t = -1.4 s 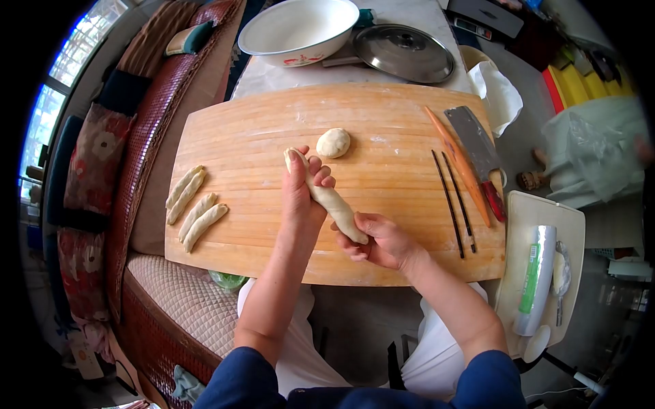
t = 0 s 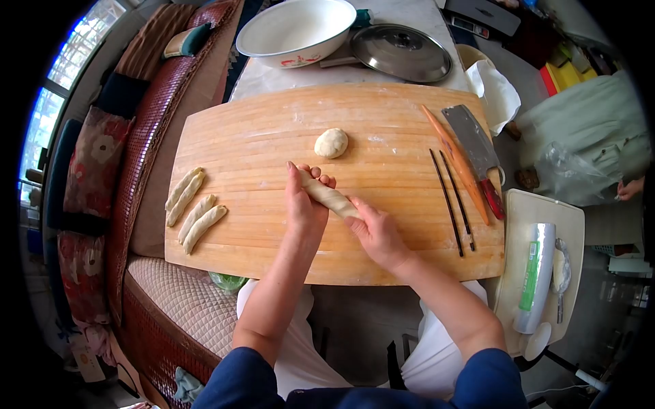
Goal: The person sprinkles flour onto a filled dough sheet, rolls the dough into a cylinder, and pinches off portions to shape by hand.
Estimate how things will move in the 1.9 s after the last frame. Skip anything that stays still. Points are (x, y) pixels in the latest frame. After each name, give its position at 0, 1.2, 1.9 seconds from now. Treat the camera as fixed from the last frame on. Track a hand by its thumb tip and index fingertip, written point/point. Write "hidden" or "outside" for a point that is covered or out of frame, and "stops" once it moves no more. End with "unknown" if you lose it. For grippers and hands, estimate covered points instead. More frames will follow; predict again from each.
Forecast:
left hand: (288, 164)/(305, 167) (288, 166)/(306, 170) (265, 167)/(283, 168)
right hand: (344, 220)/(348, 199) (366, 198)/(339, 216) (359, 208)/(358, 205)

